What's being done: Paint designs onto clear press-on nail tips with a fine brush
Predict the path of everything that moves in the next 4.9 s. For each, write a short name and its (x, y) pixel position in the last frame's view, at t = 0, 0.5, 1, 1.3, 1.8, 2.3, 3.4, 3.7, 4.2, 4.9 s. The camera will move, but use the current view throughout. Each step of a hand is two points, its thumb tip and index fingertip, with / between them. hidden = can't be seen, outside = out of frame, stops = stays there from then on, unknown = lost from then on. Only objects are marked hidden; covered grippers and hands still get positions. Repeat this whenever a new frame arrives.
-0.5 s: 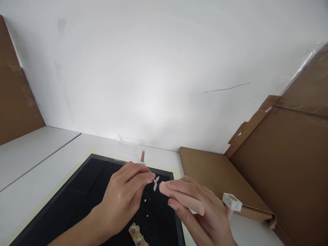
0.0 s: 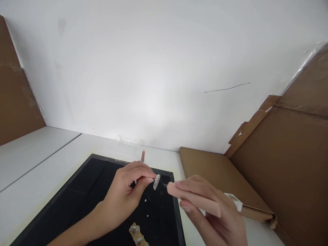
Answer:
pink-handled polish brush: (193, 200) (188, 196) (181, 204) (179, 194) (180, 197) (184, 207) (187, 208) (188, 199) (186, 211) outside
clear nail tip on small stand: (156, 182) (154, 178) (154, 174) (154, 174) (156, 175) (157, 175) (156, 175) (156, 177) (155, 175) (159, 189)
left hand: (150, 173)/(157, 183) (154, 173)/(158, 179) (154, 170)/(157, 175) (152, 170)/(156, 175) (151, 170)/(158, 175) (150, 170)/(159, 174) (150, 171)/(157, 176) (151, 172)/(158, 178) (153, 172)/(156, 178) (166, 193)/(167, 193)
right hand: (179, 197)/(172, 191) (178, 194)/(168, 182) (171, 201)/(161, 191) (172, 193)/(161, 183) (172, 197)/(162, 187) (174, 205)/(166, 193) (177, 203)/(168, 194) (179, 196)/(170, 188) (176, 203)/(166, 196) (238, 230)/(251, 244)

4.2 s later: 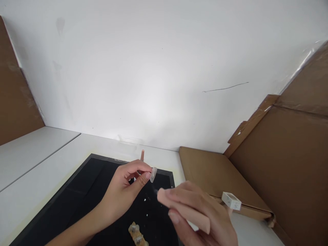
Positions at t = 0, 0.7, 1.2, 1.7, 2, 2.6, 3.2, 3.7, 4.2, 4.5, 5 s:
pink-handled polish brush: (183, 210) outside hidden hidden hidden hidden hidden hidden hidden hidden (268, 224)
clear nail tip on small stand: (153, 174) (157, 188) outside outside outside outside outside outside outside outside outside
wooden nail tip holder strip: (138, 236) (138, 236) (138, 236) (138, 236) (138, 236) (138, 236) (138, 236) (138, 236) (138, 236) outside outside
left hand: (152, 172)/(155, 177) (164, 193)/(165, 192) outside outside outside outside outside outside outside outside outside
right hand: (173, 202)/(163, 196) (234, 228)/(245, 242) unknown

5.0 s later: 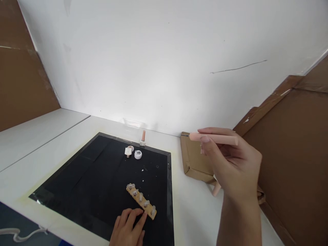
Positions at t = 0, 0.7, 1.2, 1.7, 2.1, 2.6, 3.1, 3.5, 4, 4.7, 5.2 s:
pink-handled polish brush: (213, 139) (214, 138) (171, 145) (160, 183) (151, 173) (146, 170) (150, 168) (154, 165) (148, 134) (151, 149) (150, 157)
clear nail tip on small stand: (147, 204) (147, 190) (147, 191) (146, 190) (139, 176) (137, 171) stops
clear nail tip on small stand: (153, 210) (154, 192) (155, 193) (152, 191) (144, 179) (139, 173) (143, 170) (146, 168) (133, 135) (143, 150) (145, 158)
wooden nail tip holder strip: (141, 202) (140, 192) (140, 192) (139, 192) (134, 176) (130, 173) (131, 173) stops
left hand: (135, 223)/(146, 212) (147, 205)/(151, 191) (150, 212)/(154, 196) (122, 191)/(128, 176) (121, 173)/(127, 161) (118, 169)/(122, 161) (118, 169)/(122, 161) (113, 167)/(120, 158) (136, 139)/(140, 142) (140, 151)/(141, 149) (132, 146)/(134, 142)
right hand: (201, 136)/(197, 141) (203, 136)/(198, 141) (166, 145)/(163, 147) (152, 189)/(151, 181) (143, 175)/(143, 168) (138, 171)/(139, 165) unknown

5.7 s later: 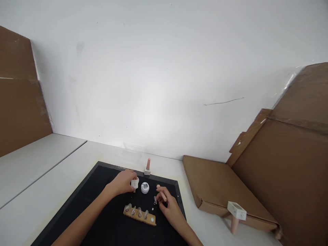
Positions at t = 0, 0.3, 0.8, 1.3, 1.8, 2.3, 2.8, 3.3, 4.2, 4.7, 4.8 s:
pink-handled polish brush: (161, 193) (169, 184) (169, 193) (156, 195) (152, 193) (149, 193) (149, 192) (158, 191) (168, 174) (164, 172) (164, 170)
clear nail tip on small stand: (155, 200) (143, 191) stops
open white square polish bottle: (134, 178) (132, 173) (123, 161) (127, 164) (127, 165) (128, 166) (128, 166) (128, 166) (134, 169) (128, 176) (127, 176)
right hand: (155, 197)/(154, 189) (162, 186)/(160, 181) (160, 192)/(151, 175) (152, 192)/(145, 184) (151, 194)/(142, 182) (148, 193)/(139, 179) (147, 192)/(140, 179) (157, 189)/(150, 181) (165, 166)/(163, 182) (163, 161)/(160, 177) (162, 159)/(158, 176)

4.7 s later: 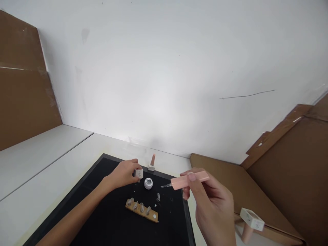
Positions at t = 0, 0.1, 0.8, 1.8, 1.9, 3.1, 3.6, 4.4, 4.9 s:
pink-handled polish brush: (188, 180) (188, 179) (188, 180) (188, 179) (188, 180) hidden hidden hidden (162, 172)
clear nail tip on small stand: (158, 197) (158, 197) (158, 197) (158, 197) (158, 197) hidden hidden hidden (161, 187)
right hand: (187, 168)/(182, 186) (186, 167)/(180, 184) (186, 169)/(179, 184) (185, 168)/(178, 182) (185, 168)/(179, 182) (157, 190)/(157, 183) unknown

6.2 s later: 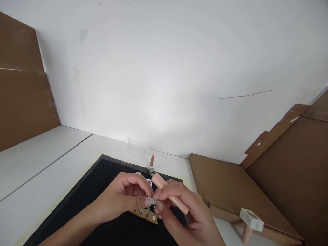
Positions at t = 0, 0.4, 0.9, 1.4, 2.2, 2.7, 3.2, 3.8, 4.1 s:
pink-handled polish brush: (169, 193) (170, 192) (173, 198) (198, 198) (179, 192) (179, 197) (189, 203) (185, 212) (185, 214)
clear nail tip on small stand: (151, 202) (151, 202) (155, 212) (156, 197) (152, 188) (152, 190) (152, 190) (154, 190) (155, 189)
left hand: (154, 202)/(154, 201) (154, 206)/(154, 204) (157, 212)/(160, 219) (156, 200)/(156, 199) (154, 189)/(151, 191) (151, 189)/(151, 191) (151, 189)/(151, 193) stops
right hand: (162, 199)/(157, 202) (160, 198)/(158, 202) (162, 206)/(161, 213) (188, 198)/(177, 189) (174, 189)/(165, 192) (173, 195)/(163, 188) (183, 203)/(170, 193) (177, 208)/(165, 199) (179, 210)/(164, 202)

